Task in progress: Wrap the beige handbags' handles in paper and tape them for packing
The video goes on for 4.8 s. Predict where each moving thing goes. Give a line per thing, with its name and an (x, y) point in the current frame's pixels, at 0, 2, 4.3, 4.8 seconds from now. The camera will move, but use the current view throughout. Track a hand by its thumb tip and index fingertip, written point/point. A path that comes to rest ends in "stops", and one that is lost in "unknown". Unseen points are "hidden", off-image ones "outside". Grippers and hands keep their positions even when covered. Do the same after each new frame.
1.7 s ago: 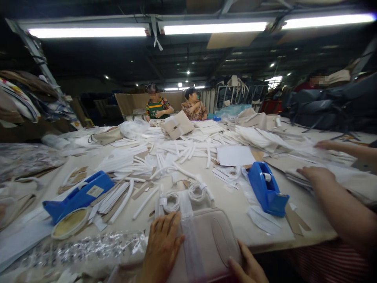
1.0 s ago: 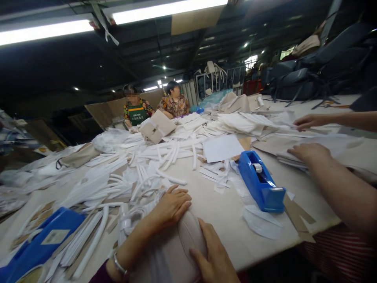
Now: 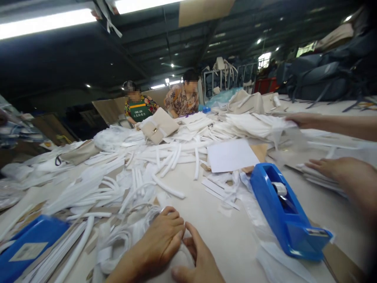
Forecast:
beige handbag with paper band: (162, 263) outside hidden hidden

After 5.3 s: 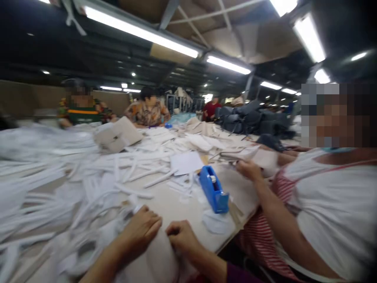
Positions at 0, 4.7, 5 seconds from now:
beige handbag with paper band: (152, 259) outside outside
left hand: (159, 225)/(155, 235) outside outside
right hand: (161, 238)/(161, 240) outside outside

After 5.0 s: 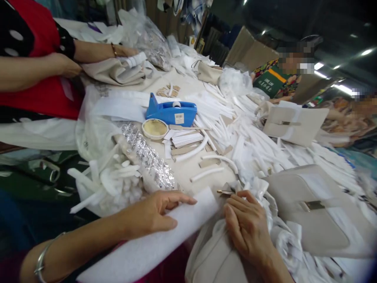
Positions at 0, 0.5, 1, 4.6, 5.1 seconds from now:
beige handbag with paper band: (221, 255) (219, 271) (218, 282) (225, 107) (225, 107)
white wrapping paper strip: (156, 240) (180, 249) (186, 241) hidden hidden
left hand: (181, 227)/(199, 203) (211, 223)/(222, 211) (189, 256)/(207, 249) unknown
right hand: (227, 208)/(229, 226) (214, 208)/(214, 223) (210, 204)/(216, 224) (247, 224)/(244, 214) unknown

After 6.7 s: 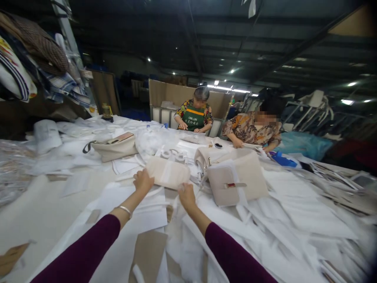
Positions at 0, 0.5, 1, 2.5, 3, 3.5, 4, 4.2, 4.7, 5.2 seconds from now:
beige handbag with clasp: (237, 179) (237, 179) (236, 180) (81, 259) stops
left hand: (155, 177)/(149, 169) outside (222, 185)/(214, 179) unknown
right hand: (181, 190)/(180, 185) (226, 245)/(218, 230) (260, 180)/(254, 172) unknown

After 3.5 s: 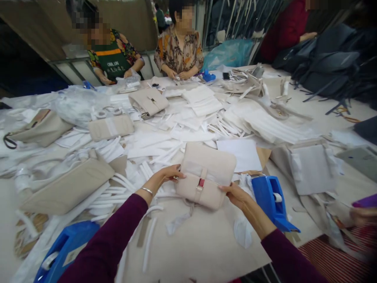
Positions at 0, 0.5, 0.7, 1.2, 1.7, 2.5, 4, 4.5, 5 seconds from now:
beige handbag with clasp: (206, 175) (207, 168) (205, 190) (200, 250) (200, 250) (198, 248) (190, 247) (190, 247) (193, 258)
left hand: (185, 178)/(186, 169) (177, 183)/(177, 179) unknown

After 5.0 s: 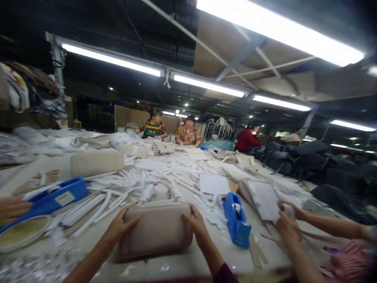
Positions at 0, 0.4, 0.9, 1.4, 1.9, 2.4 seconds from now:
right hand: (183, 214)/(184, 205) (180, 210)/(184, 197) (179, 205)/(183, 191) (181, 201)/(183, 198) (163, 205)/(162, 201) (153, 223)/(154, 209)

